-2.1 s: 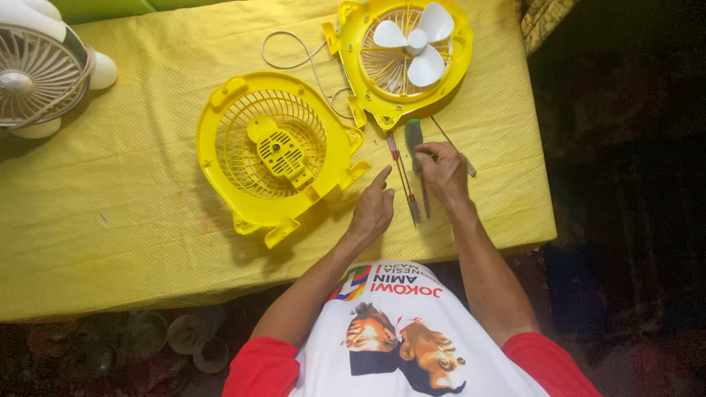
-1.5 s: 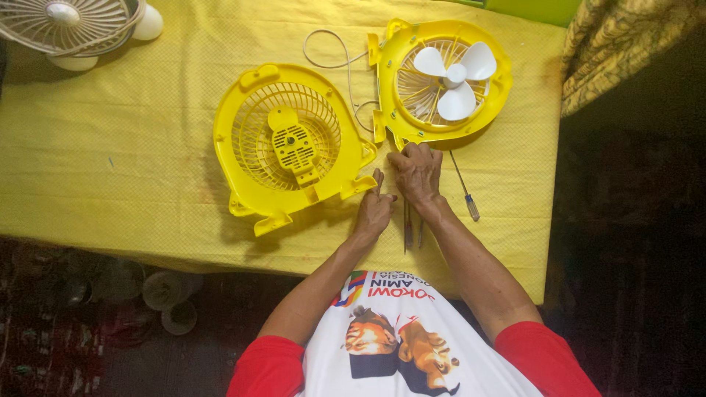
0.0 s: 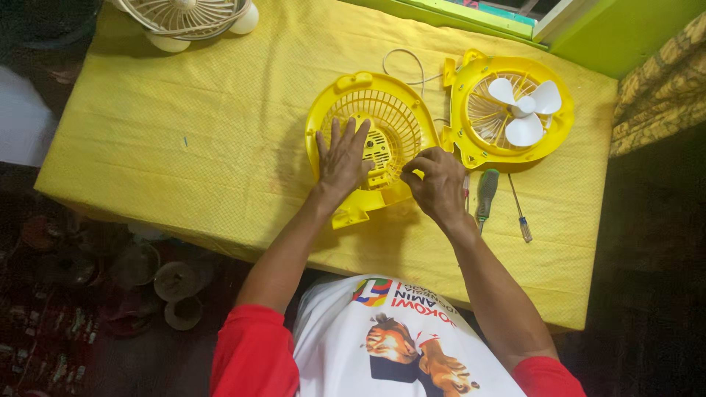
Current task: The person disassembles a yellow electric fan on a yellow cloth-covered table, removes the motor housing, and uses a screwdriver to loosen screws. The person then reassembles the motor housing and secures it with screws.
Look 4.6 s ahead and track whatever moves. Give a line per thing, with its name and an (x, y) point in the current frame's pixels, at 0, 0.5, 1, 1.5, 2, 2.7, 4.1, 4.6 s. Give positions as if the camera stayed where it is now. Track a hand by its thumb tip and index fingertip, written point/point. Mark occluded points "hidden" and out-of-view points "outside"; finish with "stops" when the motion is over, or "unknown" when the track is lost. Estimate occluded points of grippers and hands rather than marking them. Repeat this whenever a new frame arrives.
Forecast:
small metal screw: (402, 174) (386, 180) (382, 182) (379, 183) (379, 183) hidden hidden hidden
left hand: (371, 167)/(364, 122) (372, 170)/(367, 122) (371, 170)/(355, 131) (372, 171)/(355, 131) (372, 172)/(355, 132) (373, 171)/(356, 131) (429, 139)/(429, 129) (445, 120)/(446, 114)
right hand: (403, 174)/(407, 169) (387, 181)/(389, 180) (384, 183)/(388, 180) (381, 185)/(387, 180) (379, 183)/(387, 182) (393, 177)/(391, 176) (491, 160)/(492, 157) (475, 126)/(475, 122)

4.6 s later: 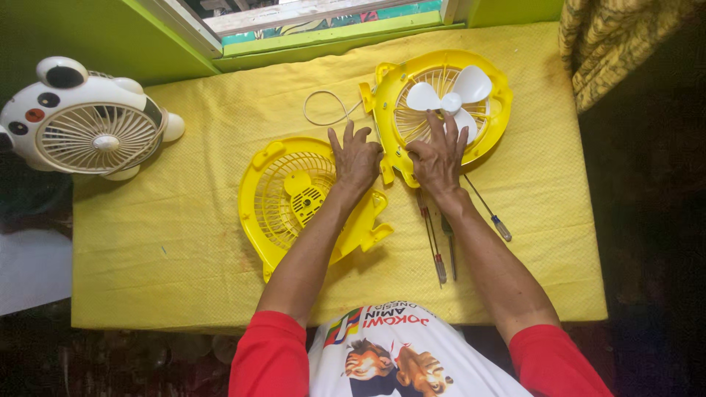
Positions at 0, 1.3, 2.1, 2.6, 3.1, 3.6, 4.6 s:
yellow rear fan grille with motor housing: (303, 201) (303, 201) (317, 219) (320, 216) stops
small metal screw: (409, 152) (404, 164) (335, 255) (327, 261) hidden hidden hidden
left hand: (380, 158)/(380, 152) (350, 191)/(351, 178) (323, 250)/(310, 223) (323, 250)/(300, 220) (312, 246)/(302, 225) (314, 247)/(301, 224) (325, 261)/(301, 217)
right hand: (410, 155)/(408, 151) (408, 160)/(413, 163) (338, 258)/(340, 253) (333, 263)/(330, 264) (336, 265)/(333, 265) (334, 265)/(330, 261) (334, 265)/(327, 263)

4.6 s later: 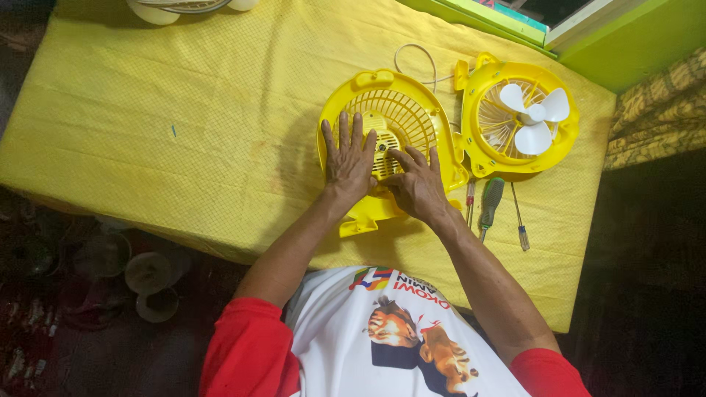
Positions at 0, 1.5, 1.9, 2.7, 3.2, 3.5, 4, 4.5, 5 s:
small metal screw: hidden hidden hidden (403, 172) (402, 171) (402, 171) (400, 173) (388, 182) hidden
left hand: (371, 184)/(371, 130) (378, 182)/(372, 126) (375, 183)/(372, 128) (398, 174)/(385, 132) (397, 171)/(384, 135) (396, 172)/(384, 134) (395, 175)/(388, 135) (365, 160)/(371, 134) (365, 175)/(366, 146)
right hand: (389, 189)/(380, 184) (381, 190)/(382, 183) (391, 183)/(394, 183) (406, 175)/(412, 169) (411, 175)/(411, 165) (406, 176)/(408, 168) (403, 178)/(407, 172) (394, 189)/(393, 187) (387, 191)/(387, 188)

